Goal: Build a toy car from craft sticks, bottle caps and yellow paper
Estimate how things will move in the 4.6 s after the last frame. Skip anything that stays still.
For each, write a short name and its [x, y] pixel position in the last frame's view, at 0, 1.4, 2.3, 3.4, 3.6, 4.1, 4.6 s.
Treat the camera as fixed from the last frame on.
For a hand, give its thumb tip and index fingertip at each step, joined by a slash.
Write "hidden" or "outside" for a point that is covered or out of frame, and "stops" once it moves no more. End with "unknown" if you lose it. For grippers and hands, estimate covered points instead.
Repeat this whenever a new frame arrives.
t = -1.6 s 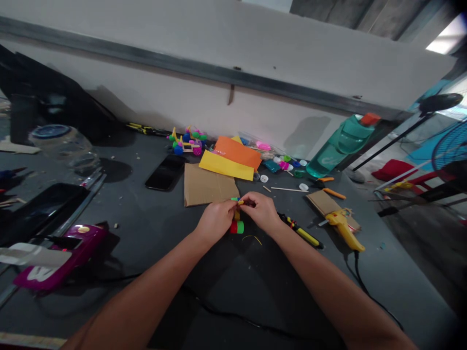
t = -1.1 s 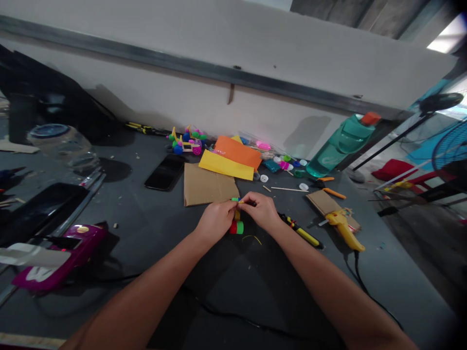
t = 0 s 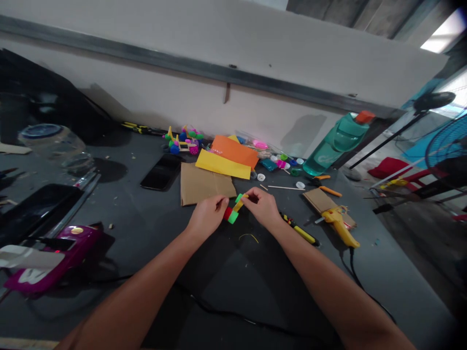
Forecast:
left hand: [228, 201]/[231, 202] [231, 216]/[234, 210] [232, 217]/[235, 208] [229, 216]/[233, 211] [231, 219]/[238, 209] [228, 214]/[232, 210] [223, 205]/[222, 190]
right hand: [242, 198]/[244, 200] [239, 214]/[239, 206] [239, 215]/[238, 206] [239, 215]/[239, 206] [241, 214]/[239, 206] [238, 216]/[239, 206] [239, 212]/[240, 200]

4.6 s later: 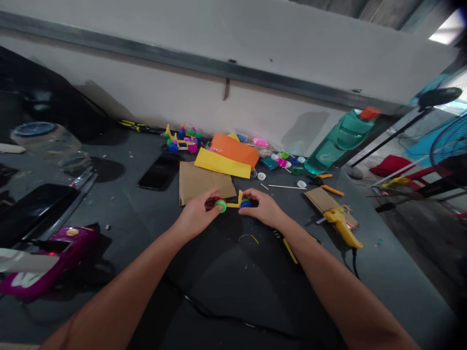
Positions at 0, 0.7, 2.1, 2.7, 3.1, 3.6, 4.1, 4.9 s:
left hand: [222, 205]/[221, 190] [219, 194]/[221, 198] [217, 209]/[224, 199] [221, 216]/[228, 210] [225, 217]/[227, 211] [232, 221]/[236, 209] [220, 208]/[219, 191] [234, 234]/[226, 219]
right hand: [239, 212]/[240, 199] [245, 191]/[243, 194] [239, 215]/[235, 201] [238, 216]/[235, 204] [238, 216]/[235, 204] [239, 215]/[234, 204] [241, 206]/[240, 193] [243, 206]/[237, 194]

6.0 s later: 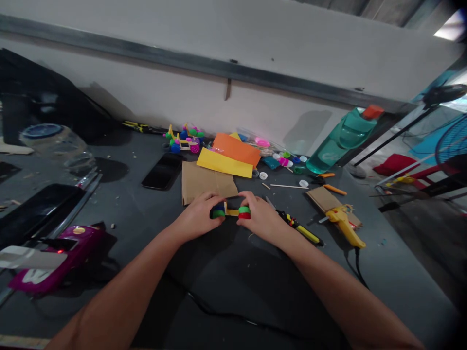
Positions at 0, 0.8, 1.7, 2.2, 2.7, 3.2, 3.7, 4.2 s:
toy car with bottle cap wheels: [231, 212] [229, 210] [234, 198] [232, 201] [232, 209] [231, 208] [230, 207] [235, 208]
left hand: [221, 216]/[227, 202] [222, 214]/[226, 201] [219, 204]/[225, 194] [220, 206]/[222, 193] [221, 210]/[227, 199] stops
right hand: [240, 223]/[239, 198] [235, 222]/[232, 215] [251, 205]/[243, 189] [246, 209]/[243, 190] [243, 221]/[239, 212] [238, 223]/[231, 211] [235, 224]/[229, 210] [250, 215]/[243, 197]

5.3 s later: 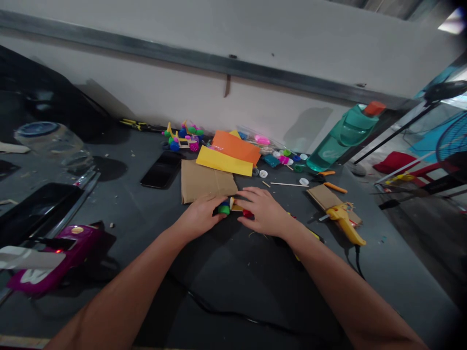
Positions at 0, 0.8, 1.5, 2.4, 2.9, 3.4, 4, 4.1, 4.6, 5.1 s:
toy car with bottle cap wheels: [234, 208] [229, 219] [233, 213] [239, 210] stops
short wooden stick: [266, 184] [266, 184] [266, 184] [263, 184] [242, 193] [242, 194] [227, 198] [220, 196] [223, 198] [250, 224]
long wooden stick: [288, 184] [288, 184] [288, 184] [288, 184] [288, 184] [288, 184] [288, 184] [288, 184] [284, 179] [276, 208]
left hand: [224, 214]/[230, 200] [230, 211]/[236, 199] [232, 207]/[237, 193] [226, 211]/[235, 206] [223, 207]/[232, 201] [224, 206]/[233, 201] [229, 199]/[233, 199] [224, 194]/[228, 197] [228, 198]/[232, 197] [252, 225]/[246, 233]
right hand: [241, 219]/[234, 204] [232, 219]/[232, 206] [239, 201]/[237, 201] [267, 186]/[266, 187] [252, 194]/[249, 195] [249, 194]/[246, 195] [253, 191]/[249, 192] [272, 178]/[267, 178] [280, 181]/[277, 180] [267, 221]/[253, 225]

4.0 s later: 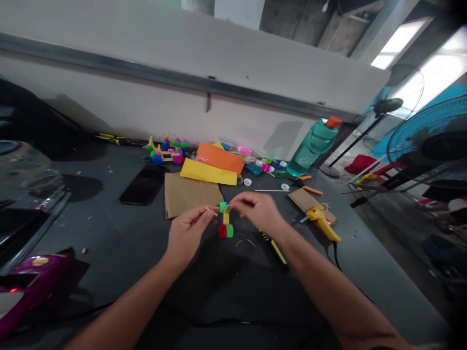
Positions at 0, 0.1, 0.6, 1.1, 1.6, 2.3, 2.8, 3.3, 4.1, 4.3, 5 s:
short wooden stick: [211, 210] [205, 208] [207, 210] [235, 233] [215, 220] hidden hidden hidden hidden hidden hidden
long wooden stick: [271, 191] [271, 191] [261, 188] [254, 219] [250, 210] [255, 203] stops
left hand: [214, 211]/[218, 210] [208, 206]/[213, 209] [212, 209]/[217, 208] [237, 234]/[233, 243] [217, 225]/[215, 233] [227, 207]/[228, 203] [222, 206]/[223, 202] stops
right hand: [237, 200]/[234, 201] [255, 186]/[251, 187] [262, 188]/[260, 188] [251, 228]/[239, 234] [248, 206]/[241, 206] [238, 202]/[233, 204] stops

